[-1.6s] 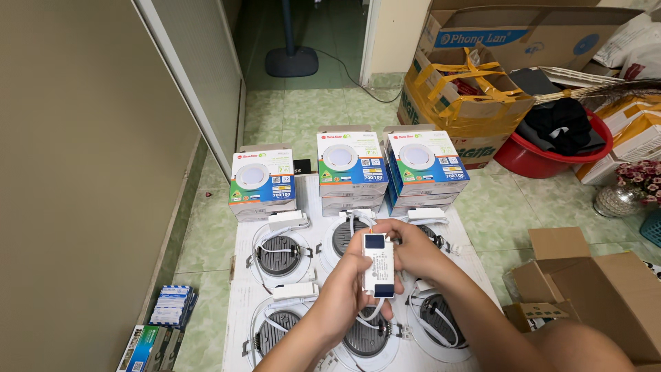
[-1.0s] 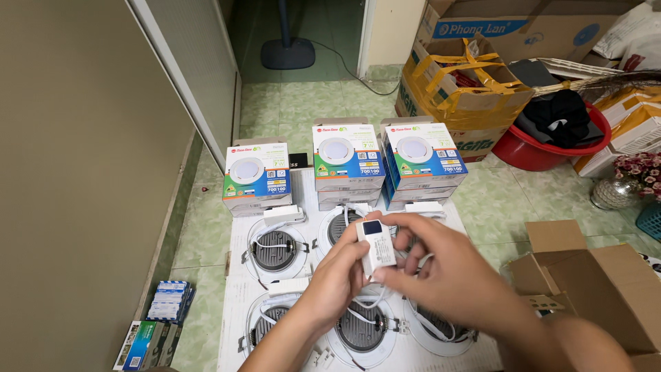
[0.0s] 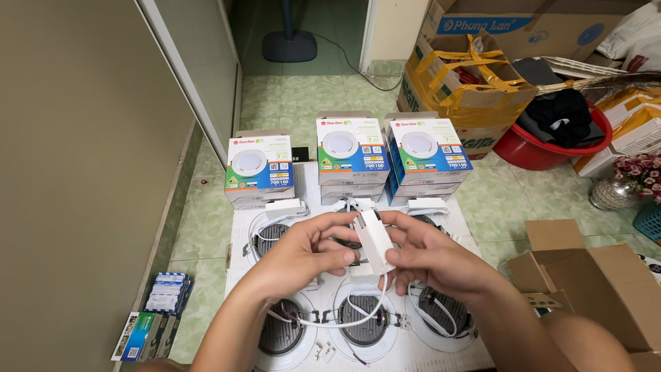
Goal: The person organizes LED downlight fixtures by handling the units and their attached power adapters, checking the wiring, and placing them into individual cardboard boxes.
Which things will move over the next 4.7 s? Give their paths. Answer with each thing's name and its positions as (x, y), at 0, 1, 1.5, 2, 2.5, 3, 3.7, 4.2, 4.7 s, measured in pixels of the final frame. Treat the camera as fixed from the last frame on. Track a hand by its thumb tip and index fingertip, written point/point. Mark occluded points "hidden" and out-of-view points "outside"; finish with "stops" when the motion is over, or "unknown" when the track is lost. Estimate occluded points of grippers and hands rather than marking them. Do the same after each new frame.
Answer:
white LED power adapter with cable: (374, 242) (376, 234) (375, 231) (381, 230) (381, 227) (369, 235) (370, 235) (370, 237) (363, 235)
left hand: (354, 257)/(359, 218) (365, 243)/(357, 213) (364, 246)/(357, 216) (373, 247)/(359, 216) (361, 234)/(361, 215) (353, 222)/(349, 219) (347, 225)/(353, 215) (366, 232)/(365, 215) (358, 233)/(362, 216)
right hand: (388, 252)/(365, 224) (394, 241)/(356, 214) (397, 237)/(363, 226) (396, 234)/(363, 225) (399, 227)/(370, 221) (379, 255)/(371, 221) (367, 267)/(377, 242) (363, 271)/(384, 249) (365, 264)/(375, 238)

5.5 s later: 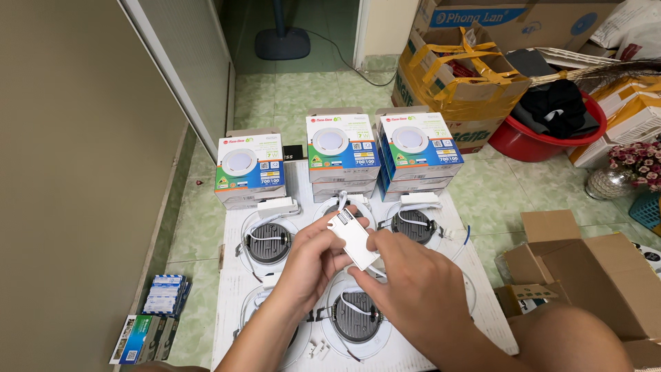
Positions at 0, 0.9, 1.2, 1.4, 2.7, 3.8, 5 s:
white LED power adapter with cable: (354, 239) (366, 232) (362, 230) (363, 230) (371, 235) (361, 235) (419, 212)
left hand: (341, 243)/(357, 210) (350, 224)/(347, 217) (342, 217)/(344, 222) (343, 216)/(345, 222) (361, 241)/(356, 218) (365, 255)/(357, 223) (340, 222)/(320, 217)
right hand: (357, 269)/(375, 250) (384, 233)/(366, 204) (383, 225)/(355, 217) (384, 225)/(357, 220) (389, 250)/(380, 239) (381, 254)/(370, 239) (417, 223)/(400, 187)

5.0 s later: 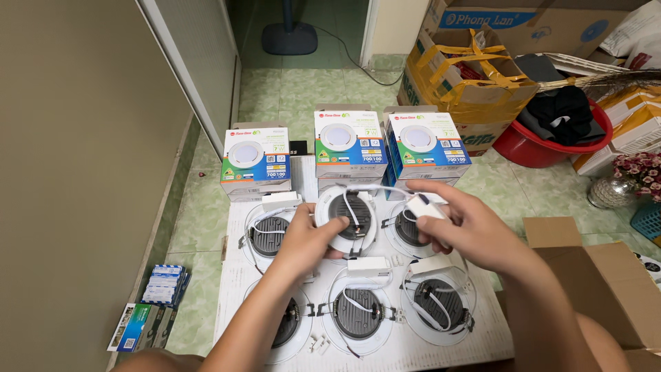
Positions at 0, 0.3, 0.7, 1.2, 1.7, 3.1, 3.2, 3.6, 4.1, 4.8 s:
white LED power adapter with cable: (426, 212) (436, 217) (415, 229) (415, 233) (409, 229) (401, 224) (401, 227) (422, 218) (423, 222) (425, 225)
round white LED downlight with gray back: (347, 218) (349, 214) (354, 220) (356, 238) (350, 228) (357, 226) (357, 227) (374, 224) (375, 229) (378, 232)
left hand: (345, 219)/(325, 214) (339, 226)/(330, 203) (363, 228)/(349, 205) (350, 207)/(351, 214) (332, 203)/(338, 204) (346, 214)/(346, 199) (345, 214)/(348, 201) (356, 214)/(368, 216) (356, 217)/(364, 203) (357, 223)/(371, 232)
right hand: (423, 223)/(406, 186) (434, 225)/(408, 206) (398, 231)/(383, 190) (400, 224)/(380, 194) (377, 237)/(373, 203) (399, 218)/(390, 192) (398, 222)/(383, 199) (422, 205)/(401, 176) (424, 206)/(396, 193) (416, 211)/(391, 185)

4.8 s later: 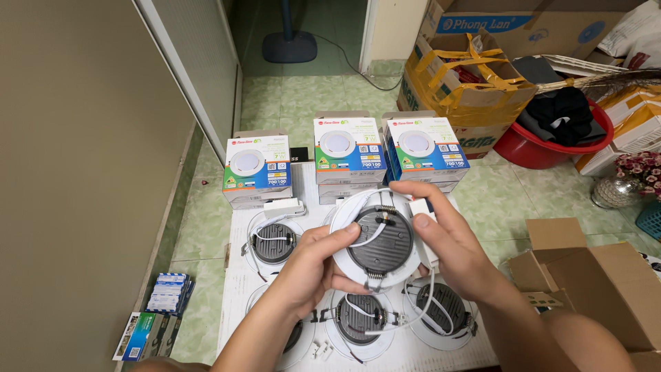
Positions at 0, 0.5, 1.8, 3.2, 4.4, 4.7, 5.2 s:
white LED power adapter with cable: (424, 231) (424, 246) (474, 208) (455, 225) (411, 249) (415, 253) (406, 247)
round white LED downlight with gray back: (378, 239) (377, 253) (429, 186) (409, 200) (366, 238) (370, 242) (358, 239)
left hand: (358, 231)/(372, 238) (354, 225)/(366, 226) (399, 251)/(420, 260) (393, 246)/(359, 219) (330, 208)/(341, 184) (340, 212)/(352, 191) (325, 207)/(339, 185)
right hand: (416, 218)/(391, 192) (411, 234)/(385, 203) (481, 189)/(474, 158) (463, 203)/(456, 169) (410, 232)/(397, 193) (421, 235)/(402, 197) (407, 225)/(389, 189)

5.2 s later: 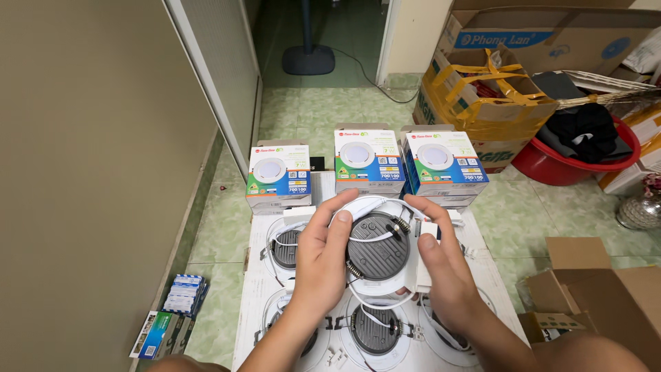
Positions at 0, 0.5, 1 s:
left hand: (345, 214)/(358, 193) (365, 223)/(361, 195) (356, 223)/(360, 194)
right hand: (426, 233)/(407, 198) (427, 238)/(411, 207) (419, 237)/(407, 213)

